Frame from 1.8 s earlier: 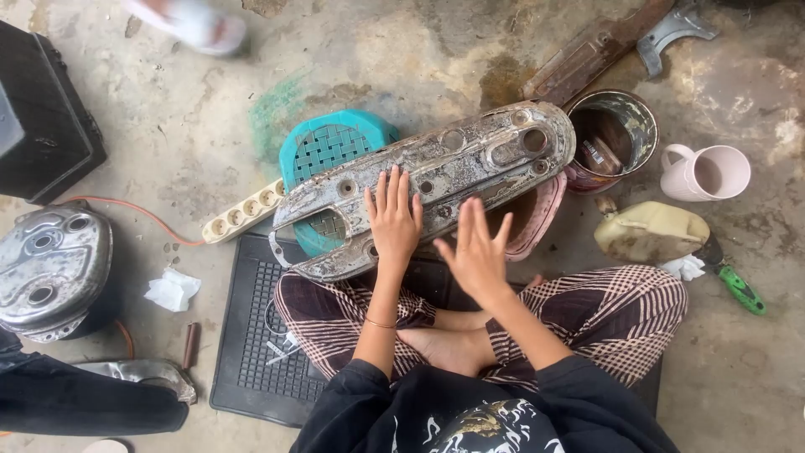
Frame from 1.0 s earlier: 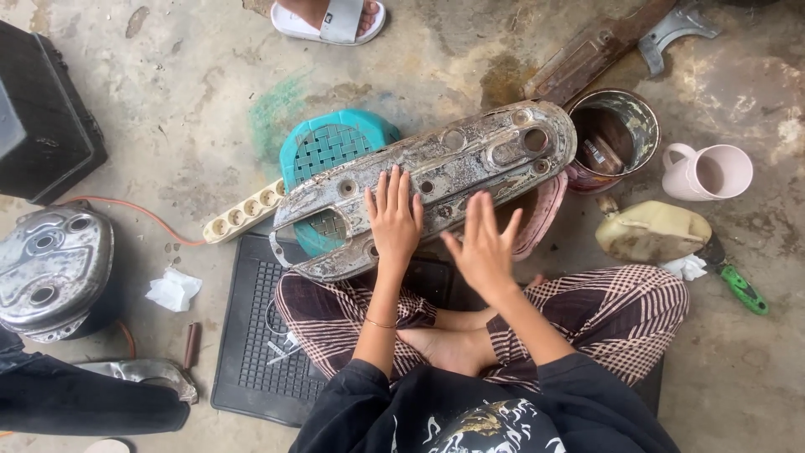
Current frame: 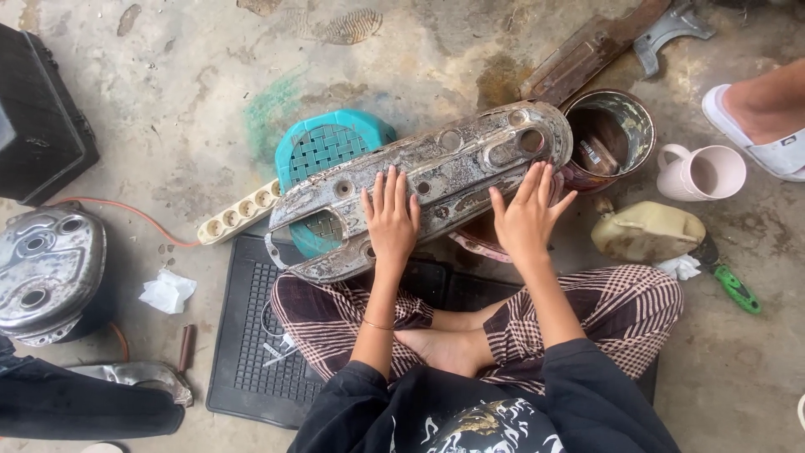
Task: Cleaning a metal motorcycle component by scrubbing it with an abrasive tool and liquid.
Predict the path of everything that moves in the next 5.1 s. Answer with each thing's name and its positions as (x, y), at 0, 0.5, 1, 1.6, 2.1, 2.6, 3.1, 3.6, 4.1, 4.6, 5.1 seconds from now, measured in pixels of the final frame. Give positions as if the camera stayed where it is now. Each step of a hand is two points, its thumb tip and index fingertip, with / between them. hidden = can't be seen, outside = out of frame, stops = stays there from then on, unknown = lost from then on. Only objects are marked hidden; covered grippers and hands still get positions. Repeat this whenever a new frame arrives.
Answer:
right hand: (491, 191)/(535, 165) (445, 227)/(480, 192) (446, 223)/(484, 190) (480, 196)/(525, 171) (487, 196)/(530, 167) (439, 235)/(473, 197) (466, 205)/(508, 176) (481, 198)/(524, 169) (441, 237)/(474, 198) (448, 222)/(490, 184) (489, 197)/(533, 167)

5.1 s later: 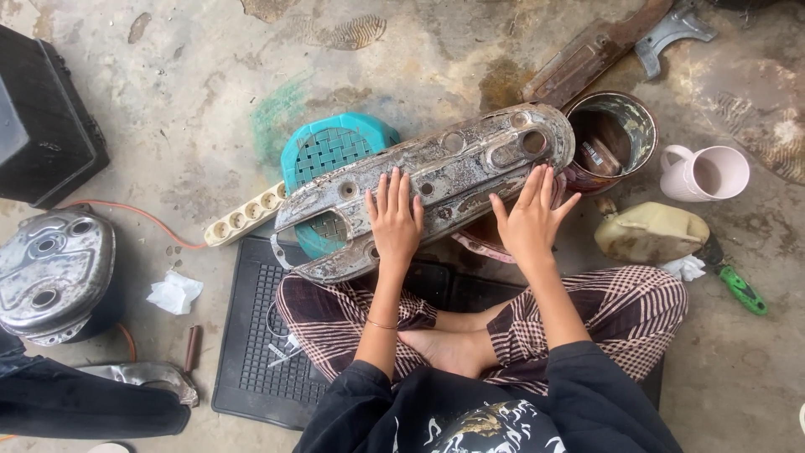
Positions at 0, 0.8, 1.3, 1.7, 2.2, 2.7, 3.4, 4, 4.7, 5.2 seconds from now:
right hand: (492, 198)/(536, 168) (478, 200)/(526, 171) (454, 224)/(492, 186) (470, 210)/(513, 177) (471, 211)/(512, 179) (438, 235)/(476, 195) (494, 197)/(540, 169) (454, 224)/(491, 187) (419, 256)/(446, 214) (498, 194)/(542, 163)

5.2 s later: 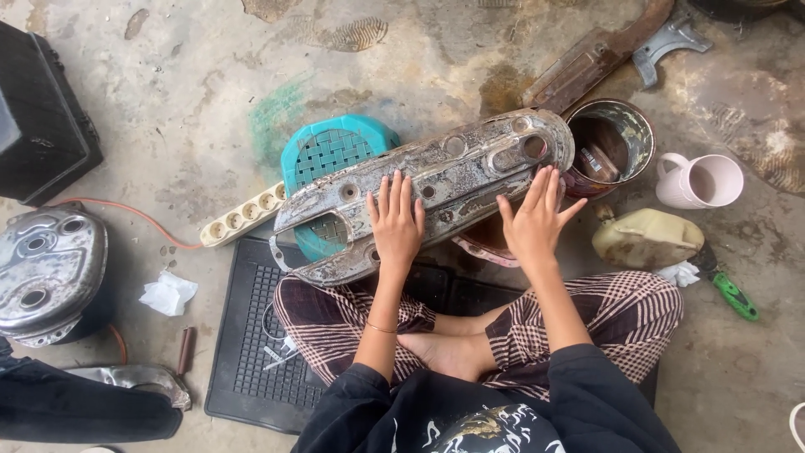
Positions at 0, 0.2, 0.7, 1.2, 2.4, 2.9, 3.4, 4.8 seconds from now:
right hand: (499, 198)/(543, 169) (471, 214)/(516, 181) (437, 248)/(465, 205) (492, 204)/(539, 177) (465, 216)/(509, 183) (462, 226)/(494, 188) (461, 222)/(502, 188) (446, 246)/(473, 204)

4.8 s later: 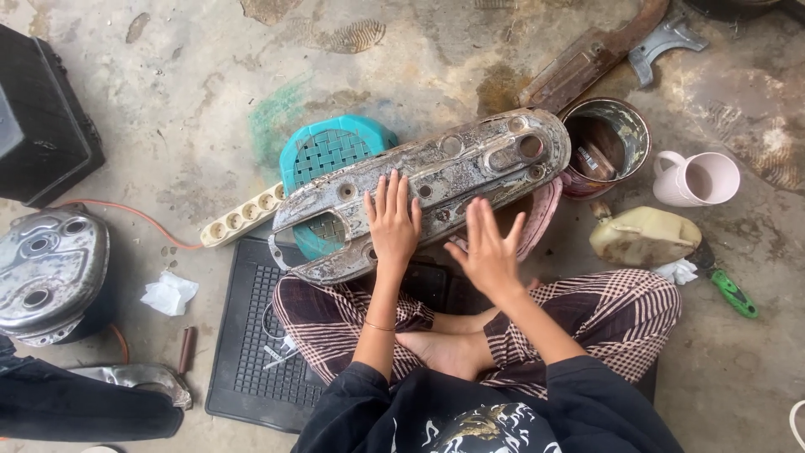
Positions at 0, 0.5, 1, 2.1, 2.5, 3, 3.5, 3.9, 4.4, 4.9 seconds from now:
right hand: (442, 245)/(468, 203) (472, 209)/(513, 180) (448, 234)/(479, 196) (425, 249)/(454, 209) (485, 199)/(526, 172) (430, 247)/(459, 206) (489, 204)/(528, 172) (435, 236)/(471, 197) (473, 216)/(510, 179) (434, 238)/(469, 197)

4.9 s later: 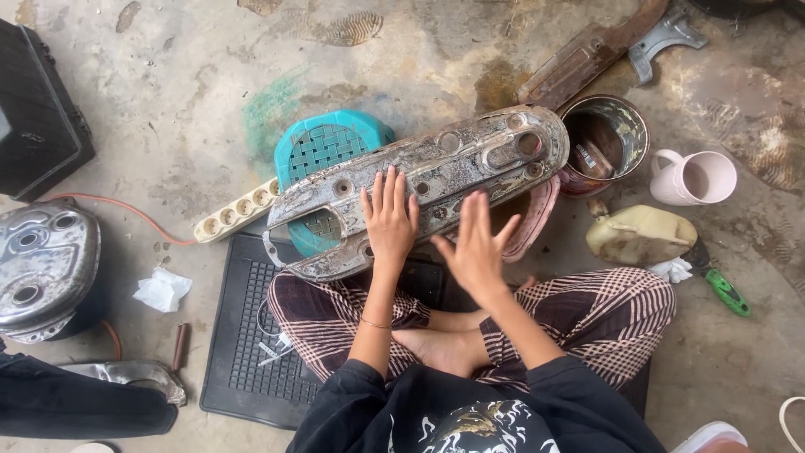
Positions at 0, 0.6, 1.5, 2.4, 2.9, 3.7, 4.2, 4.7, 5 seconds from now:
right hand: (429, 236)/(466, 195) (496, 198)/(537, 168) (461, 225)/(492, 188) (444, 244)/(472, 204) (466, 211)/(505, 179) (482, 209)/(519, 177) (443, 239)/(461, 203) (484, 204)/(504, 176) (477, 228)/(469, 197)

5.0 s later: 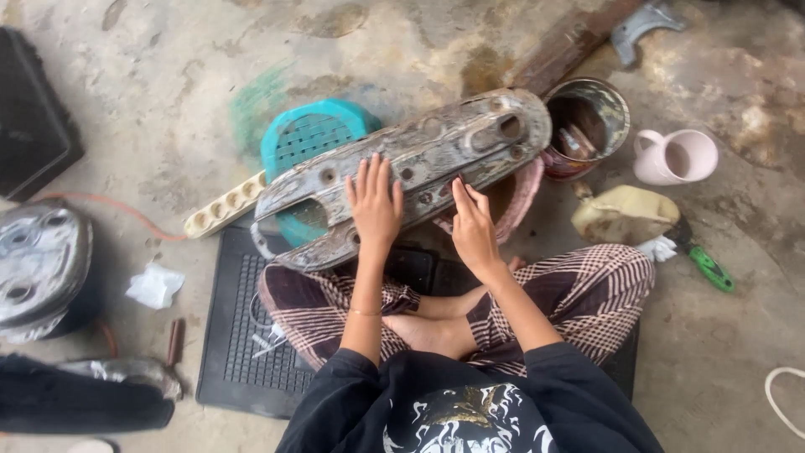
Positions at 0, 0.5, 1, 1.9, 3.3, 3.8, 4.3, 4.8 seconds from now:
pale pink mug: (677, 159) (677, 159) (451, 112) (491, 188) hidden hidden (604, 356) (552, 164)
folded brown sandpaper: (463, 191) (526, 186) (522, 191) hidden (554, 214) (562, 223) (575, 214) (558, 206)
left hand: (399, 181)/(387, 160) (458, 160)/(451, 133) (478, 140)/(413, 99) (502, 231)/(445, 156) unknown
right hand: (462, 212)/(453, 181) (524, 192)/(542, 163) (523, 197)/(539, 168) (534, 205)/(546, 177) (560, 227)/(569, 200) (573, 232)/(581, 206) (572, 210)/(581, 185) (562, 201)/(571, 178)

